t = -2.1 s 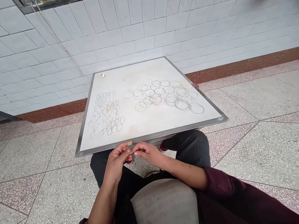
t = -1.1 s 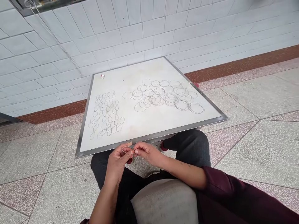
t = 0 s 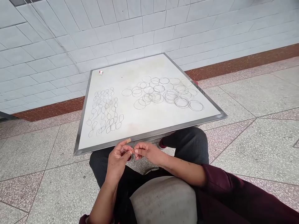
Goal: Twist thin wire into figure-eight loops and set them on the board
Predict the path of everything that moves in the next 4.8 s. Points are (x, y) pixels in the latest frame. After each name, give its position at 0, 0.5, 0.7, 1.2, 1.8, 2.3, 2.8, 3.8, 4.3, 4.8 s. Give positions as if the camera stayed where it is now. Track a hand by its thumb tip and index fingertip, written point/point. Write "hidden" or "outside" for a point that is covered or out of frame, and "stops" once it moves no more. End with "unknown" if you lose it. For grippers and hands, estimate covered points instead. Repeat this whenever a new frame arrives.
thin wire loop: (134, 152) (133, 151) (133, 148) (133, 150) (131, 147) (130, 147) (128, 146) (130, 148) stops
left hand: (133, 150)/(130, 140) (133, 148)/(131, 138) (132, 145)/(129, 135) (133, 147)/(130, 136) (130, 145)/(127, 136) (129, 145)/(126, 136) (127, 144)/(124, 137) (130, 146)/(129, 140) stops
right hand: (134, 150)/(135, 154) (134, 150)/(134, 152) (134, 148)/(133, 148) (133, 150)/(134, 152) (131, 146)/(133, 148) (130, 150)/(131, 148) (129, 153)/(131, 149) (134, 152)/(132, 152) (134, 153)/(131, 151) (131, 154)/(132, 149)

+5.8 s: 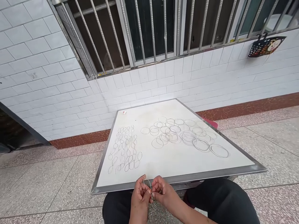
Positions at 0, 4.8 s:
right hand: (150, 195)/(153, 189) (163, 149)/(160, 149)

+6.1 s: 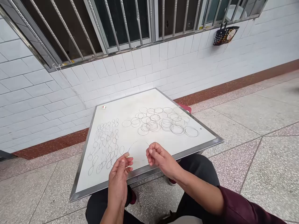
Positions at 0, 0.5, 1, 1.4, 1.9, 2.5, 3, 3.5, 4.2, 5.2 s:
thin wire loop: (138, 149) (139, 166) (140, 174) (141, 177) (144, 182) (145, 187) (145, 186) (145, 186) (140, 181) (138, 179)
left hand: (123, 159)/(127, 155) (132, 172)/(134, 170) (134, 181)/(138, 178) (136, 185)/(141, 183) (143, 186)/(148, 188) (145, 188)/(145, 181) (147, 189)/(145, 173) (147, 190)/(144, 172) (138, 189)/(131, 168) (133, 184)/(121, 171)
right hand: (149, 149)/(150, 152) (150, 167)/(145, 163) (149, 173)/(143, 172) (150, 174)/(143, 172) (147, 181)/(142, 180) (147, 183)/(145, 185) (147, 183)/(145, 186) (147, 185)/(145, 188) (148, 181)/(148, 178) (147, 186)/(145, 185)

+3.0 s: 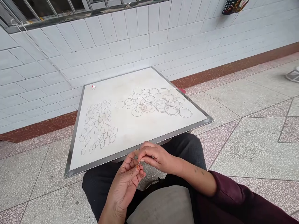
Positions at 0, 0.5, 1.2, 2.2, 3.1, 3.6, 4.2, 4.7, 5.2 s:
thin wire loop: (139, 163) (139, 163) (133, 158) (131, 157) (132, 157) (134, 160) (139, 162) stops
left hand: (140, 165)/(139, 152) (141, 166)/(137, 150) (132, 166)/(124, 148) (127, 162)/(114, 151) (137, 163)/(129, 151) (137, 164)/(125, 148) (140, 165)/(133, 151) (140, 165)/(134, 151) (136, 166)/(128, 151)
right hand: (141, 161)/(138, 162) (141, 162)/(138, 164) (142, 158)/(141, 156) (140, 163)/(139, 162) (136, 167)/(130, 162) (138, 174)/(128, 153) (141, 174)/(130, 160) (141, 172)/(135, 164) (140, 171)/(136, 162)

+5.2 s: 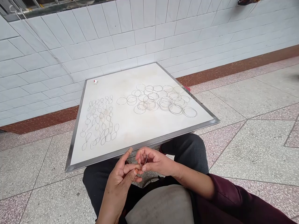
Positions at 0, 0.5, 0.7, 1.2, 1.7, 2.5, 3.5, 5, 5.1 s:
left hand: (137, 167)/(130, 150) (140, 169)/(131, 149) (139, 167)/(130, 149) (138, 166)/(129, 149) (139, 168)/(135, 152) (141, 167)/(138, 154) stops

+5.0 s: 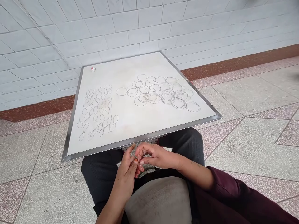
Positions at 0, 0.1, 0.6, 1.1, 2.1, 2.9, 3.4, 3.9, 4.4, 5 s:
thin wire loop: (138, 157) (138, 157) (140, 154) (139, 151) (137, 148) (135, 150) (136, 149) (135, 151) stops
left hand: (137, 156)/(136, 146) (137, 156)/(137, 147) (140, 160)/(131, 142) (138, 157)/(129, 141) (136, 153)/(124, 141) (135, 156)/(126, 142) (134, 156)/(127, 143) (134, 157)/(128, 144) (136, 158)/(131, 145) (136, 158)/(132, 145)
right hand: (139, 164)/(137, 158) (140, 164)/(137, 158) (140, 159)/(139, 154) (137, 156)/(139, 152) unknown

